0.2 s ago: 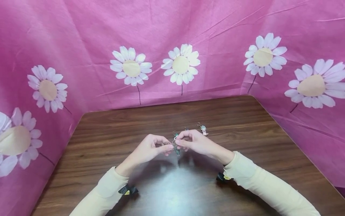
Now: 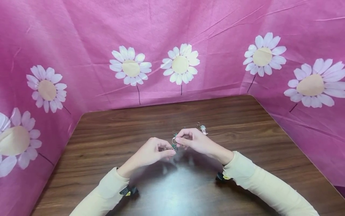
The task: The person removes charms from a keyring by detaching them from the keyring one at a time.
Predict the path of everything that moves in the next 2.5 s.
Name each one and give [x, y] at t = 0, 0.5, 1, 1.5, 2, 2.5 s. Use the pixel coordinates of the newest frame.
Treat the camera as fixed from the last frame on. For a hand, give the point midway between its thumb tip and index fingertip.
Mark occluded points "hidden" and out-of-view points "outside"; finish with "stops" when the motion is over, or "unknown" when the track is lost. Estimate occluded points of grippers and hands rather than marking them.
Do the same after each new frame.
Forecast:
metal keyring with key: [172, 151] [170, 147] [151, 135] [147, 141] stops
teal green charm with clasp: [175, 147] [183, 138] [212, 124] [214, 132] [213, 128] [210, 128]
left hand: [178, 154] [174, 151] [155, 138] [150, 141] stops
right hand: [178, 142] [187, 130] [215, 115] [216, 121] [212, 121] [212, 120]

